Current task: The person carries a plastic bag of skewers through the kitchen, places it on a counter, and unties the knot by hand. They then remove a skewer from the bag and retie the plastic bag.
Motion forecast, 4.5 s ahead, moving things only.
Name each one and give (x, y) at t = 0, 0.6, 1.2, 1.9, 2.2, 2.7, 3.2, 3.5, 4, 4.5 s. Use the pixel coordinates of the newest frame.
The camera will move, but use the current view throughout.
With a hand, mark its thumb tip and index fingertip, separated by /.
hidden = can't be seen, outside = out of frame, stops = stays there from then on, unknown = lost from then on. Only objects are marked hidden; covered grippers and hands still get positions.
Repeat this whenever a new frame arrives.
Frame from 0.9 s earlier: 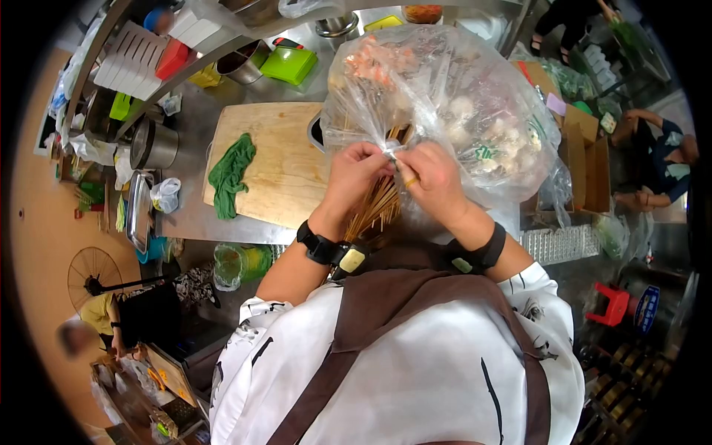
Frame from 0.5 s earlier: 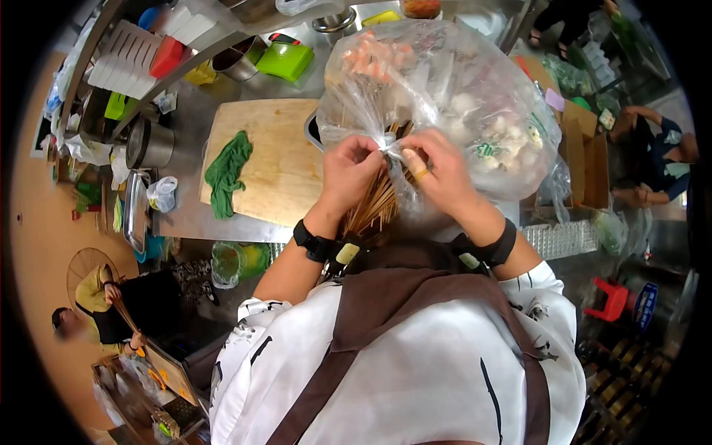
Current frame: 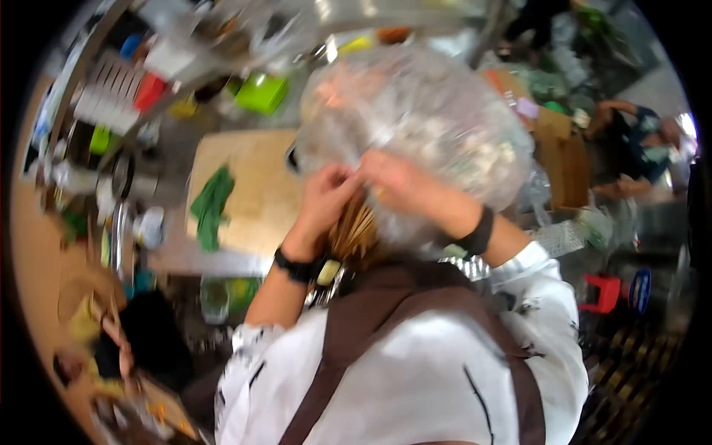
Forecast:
clear plastic bag of skewers: (412, 128) (447, 128) (444, 122) (451, 127) stops
left hand: (359, 175)/(358, 178) (361, 177)/(363, 177) (368, 177)/(363, 176) (372, 179)/(368, 180) (370, 179)/(368, 177) (371, 182)/(368, 180) (366, 179)/(364, 177) (369, 175)/(365, 176) (368, 178)/(366, 179) (362, 178)/(361, 180)
right hand: (377, 183)/(359, 173) (372, 194)/(367, 188) (373, 187)/(369, 178) (377, 191)/(369, 178) (377, 191)/(359, 182) (371, 193)/(361, 184) (373, 190)/(363, 180) (378, 189)/(364, 177) (372, 191)/(362, 182) (389, 189)/(382, 179)

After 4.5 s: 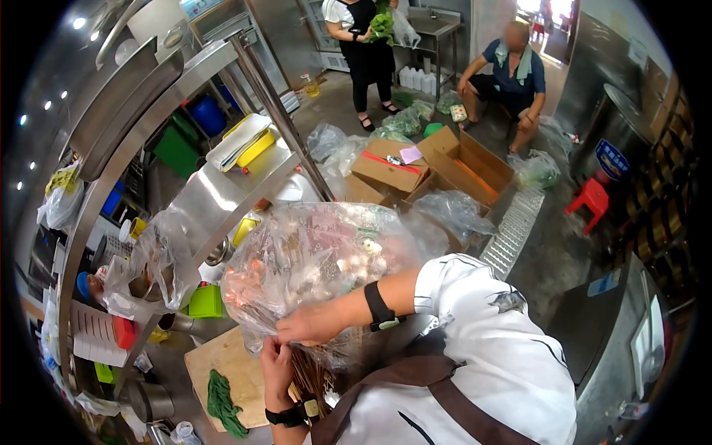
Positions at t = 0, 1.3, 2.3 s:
clear plastic bag of skewers: (315, 268) (310, 268) (288, 304)

